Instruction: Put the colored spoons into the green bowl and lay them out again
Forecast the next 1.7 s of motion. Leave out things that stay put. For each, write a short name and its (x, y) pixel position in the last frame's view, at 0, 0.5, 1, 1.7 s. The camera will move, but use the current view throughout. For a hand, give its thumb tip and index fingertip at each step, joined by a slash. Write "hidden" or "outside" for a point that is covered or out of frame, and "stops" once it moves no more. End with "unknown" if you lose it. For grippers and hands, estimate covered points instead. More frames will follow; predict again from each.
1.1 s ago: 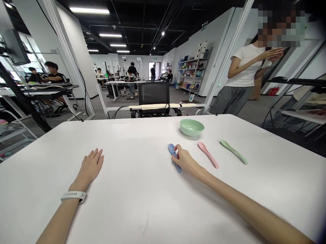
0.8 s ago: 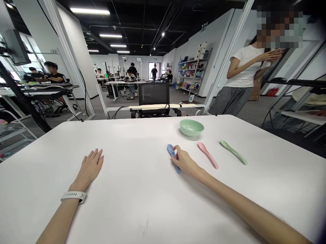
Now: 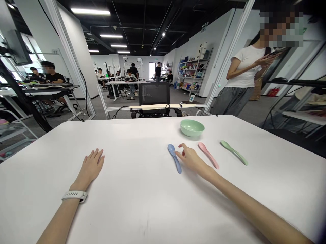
pink plastic spoon: (208, 155) (207, 153) (210, 151) (215, 148)
green plastic spoon: (234, 152) (234, 152) (234, 152) (213, 152)
right hand: (174, 152)/(175, 150) (202, 145)/(208, 152) unknown

